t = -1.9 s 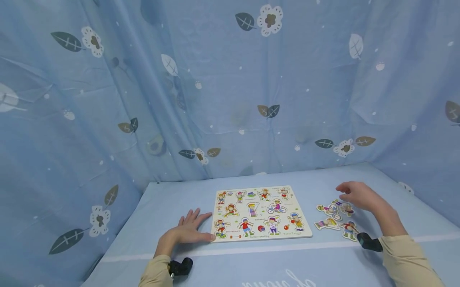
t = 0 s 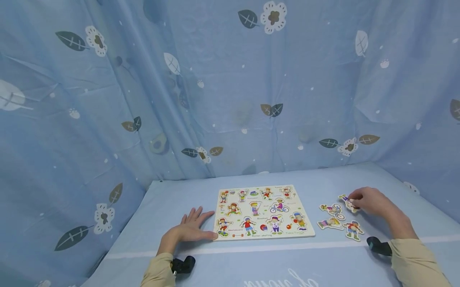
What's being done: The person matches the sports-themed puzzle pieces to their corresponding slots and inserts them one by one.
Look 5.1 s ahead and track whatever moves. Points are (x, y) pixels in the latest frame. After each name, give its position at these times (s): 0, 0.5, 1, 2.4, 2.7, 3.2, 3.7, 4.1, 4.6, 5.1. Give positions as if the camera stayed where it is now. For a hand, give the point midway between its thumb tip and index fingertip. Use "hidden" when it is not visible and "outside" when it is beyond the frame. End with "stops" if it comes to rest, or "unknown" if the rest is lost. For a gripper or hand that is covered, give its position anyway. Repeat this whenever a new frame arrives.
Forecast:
purple-capped child puzzle piece: (349, 204) (343, 198) (341, 194) (326, 197) (320, 199) (299, 199) (287, 198) (280, 202) (273, 208) (273, 220)
right hand: (349, 202) (345, 198) (341, 198) (326, 200) (319, 201) (297, 198) (286, 199) (279, 201) (271, 206) (272, 220)

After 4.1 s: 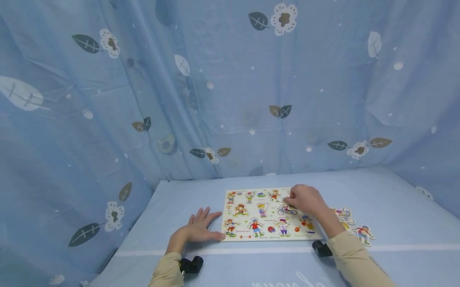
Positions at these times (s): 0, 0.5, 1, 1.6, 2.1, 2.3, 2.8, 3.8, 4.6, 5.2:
purple-capped child puzzle piece: (288, 203) (280, 209) (281, 221) (282, 225) stops
right hand: (287, 203) (279, 208) (280, 222) (278, 224) (278, 225) (278, 226) (278, 226) (272, 219) (319, 196) (334, 198)

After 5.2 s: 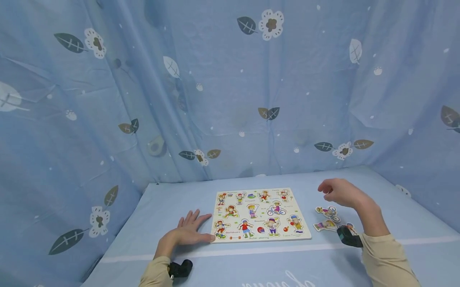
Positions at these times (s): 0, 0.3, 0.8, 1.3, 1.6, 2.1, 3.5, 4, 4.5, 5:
bicycle rider puzzle piece: (328, 212) (328, 212) (328, 212) (328, 212) (329, 213) (329, 213) (325, 210) (321, 197) (310, 187) (295, 187)
right hand: (320, 197) (321, 200) (322, 206) (324, 211) (327, 213) (327, 213) (325, 210) (319, 199) (308, 188) (294, 187)

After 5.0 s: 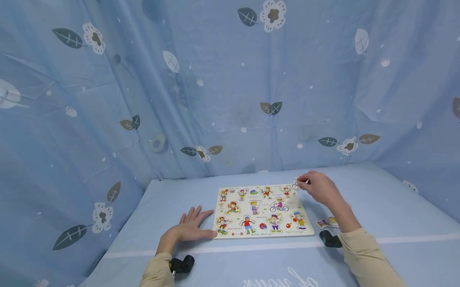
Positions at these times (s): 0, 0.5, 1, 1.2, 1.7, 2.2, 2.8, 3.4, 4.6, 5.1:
bicycle rider puzzle piece: (298, 184) (285, 194) (279, 205) stops
right hand: (297, 184) (283, 193) (284, 209) (283, 207) (278, 209) (278, 208) (278, 207) (309, 214) unknown

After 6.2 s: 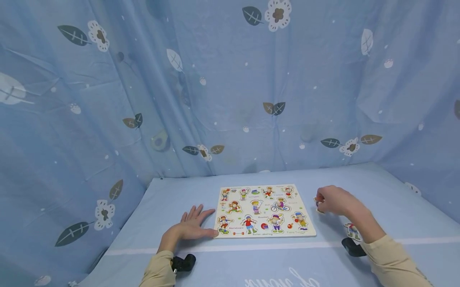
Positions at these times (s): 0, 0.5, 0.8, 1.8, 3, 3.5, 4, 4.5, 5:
yellow-haired child puzzle piece: (321, 206) (311, 201) (304, 199) (268, 195) (257, 206) stops
right hand: (317, 208) (310, 206) (303, 205) (266, 200) (258, 208) (256, 211) (253, 213) (255, 211) (260, 209)

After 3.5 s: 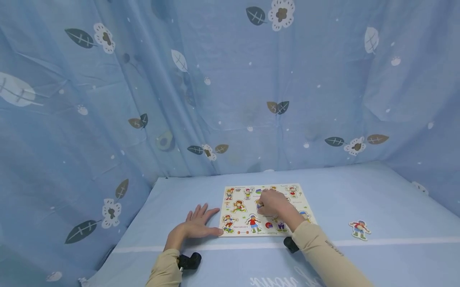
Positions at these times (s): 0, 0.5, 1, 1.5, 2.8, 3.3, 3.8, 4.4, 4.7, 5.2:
red-shirted skater puzzle piece: (359, 230) (359, 230) (359, 230) (359, 230) (359, 230) (359, 230) (360, 230) (360, 230) (351, 223) (328, 206)
right hand: (260, 211) (258, 212) (259, 211) (264, 209) (336, 225) (355, 231) (356, 231) (356, 229) (347, 223) (322, 210)

